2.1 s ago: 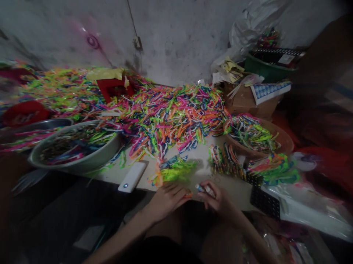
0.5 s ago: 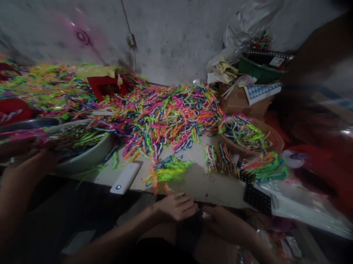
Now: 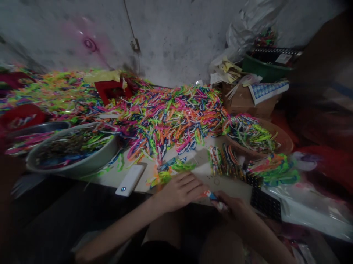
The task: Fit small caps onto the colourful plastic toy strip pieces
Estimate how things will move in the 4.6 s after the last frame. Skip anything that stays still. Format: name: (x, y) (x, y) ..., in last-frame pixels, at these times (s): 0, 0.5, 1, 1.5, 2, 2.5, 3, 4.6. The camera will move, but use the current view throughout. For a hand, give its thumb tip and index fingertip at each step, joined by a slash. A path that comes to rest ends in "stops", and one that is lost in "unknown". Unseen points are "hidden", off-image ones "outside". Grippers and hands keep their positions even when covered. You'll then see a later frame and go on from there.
small bundle of orange, blue and white strips: (212, 197) (212, 199) (212, 205) (214, 215) (216, 215) (216, 219) (221, 219) (230, 155)
left hand: (203, 192)/(207, 187) (197, 191)/(201, 188) (196, 198)/(206, 194) (202, 211)/(209, 204) (206, 214)/(207, 210) (200, 220)/(211, 214) (208, 221)/(217, 209) (156, 198)/(158, 190)
right hand: (216, 205)/(210, 203) (214, 206)/(212, 210) (215, 211)/(213, 215) (217, 219)/(214, 222) (228, 224)/(212, 216) (226, 228)/(211, 217) (226, 227)/(214, 214) (234, 158)/(236, 162)

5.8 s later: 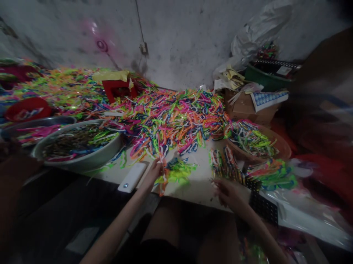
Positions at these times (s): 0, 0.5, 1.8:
orange plastic strip: (163, 173) (197, 185) (211, 201)
left hand: (164, 163)/(165, 160) (197, 189)/(197, 186) (203, 205)/(210, 196)
right hand: (214, 189)/(211, 184) (210, 193)/(207, 186) (217, 209)/(207, 201)

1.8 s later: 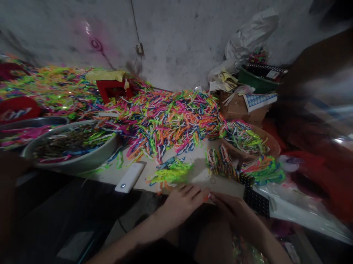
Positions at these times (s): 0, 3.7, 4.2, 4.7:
pink perforated plastic basket of strips: (250, 141) hidden (250, 135) (255, 129)

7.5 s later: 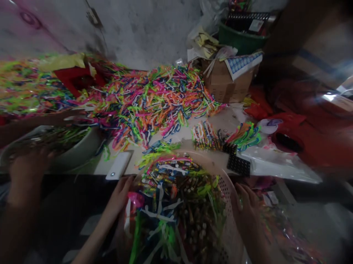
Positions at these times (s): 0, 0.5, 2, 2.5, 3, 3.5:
bunch of neon green strips: (206, 187) (205, 190) (218, 192) (207, 168) (205, 178) (210, 205)
left hand: (132, 177)/(133, 176) (200, 202)/(202, 189) (215, 196)/(216, 186) (206, 178)/(208, 166) (199, 179)/(200, 175) (199, 193)/(205, 187)
right hand: (233, 196)/(232, 188) (217, 213)/(208, 199) (210, 217)/(208, 206) unknown

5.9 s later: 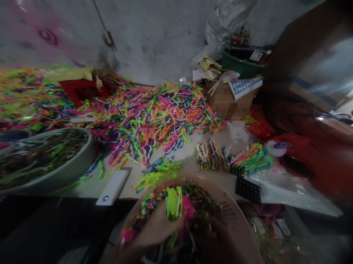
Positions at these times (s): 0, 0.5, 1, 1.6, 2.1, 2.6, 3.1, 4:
bunch of neon green strips: (174, 205) (197, 252) outside outside (199, 237) (188, 207) (196, 209) (203, 231)
pink and white plastic strip bundle: (187, 211) (202, 220) (204, 231) (200, 233) (202, 166) (212, 150) stops
left hand: (188, 213)/(187, 211) (188, 227)/(201, 219) (192, 235)/(200, 228) (199, 242)/(209, 242) (193, 212)/(206, 208) (195, 203)/(196, 196) (197, 211)/(203, 200) (197, 215)/(202, 210)
right hand: (206, 233)/(200, 229) (210, 234)/(206, 214) (213, 254)/(205, 229) (217, 255)/(202, 247) (218, 187)/(216, 187) (216, 162)/(214, 160) (214, 199)/(208, 192) (212, 219)/(204, 219)

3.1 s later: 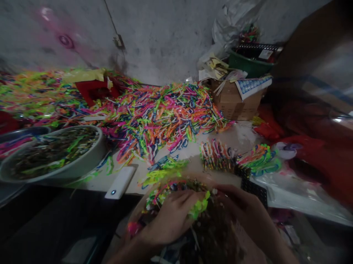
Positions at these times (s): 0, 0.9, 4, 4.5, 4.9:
pink perforated plastic basket of strips: (186, 229) (186, 229) (193, 182) (198, 196) (203, 211)
bunch of neon green strips: (199, 207) (206, 228) (163, 175) (166, 177) (169, 179)
left hand: (200, 209)/(206, 198) (201, 213)/(206, 208) (171, 158)/(167, 160) unknown
right hand: (218, 198)/(212, 191) (216, 218)/(208, 217) unknown

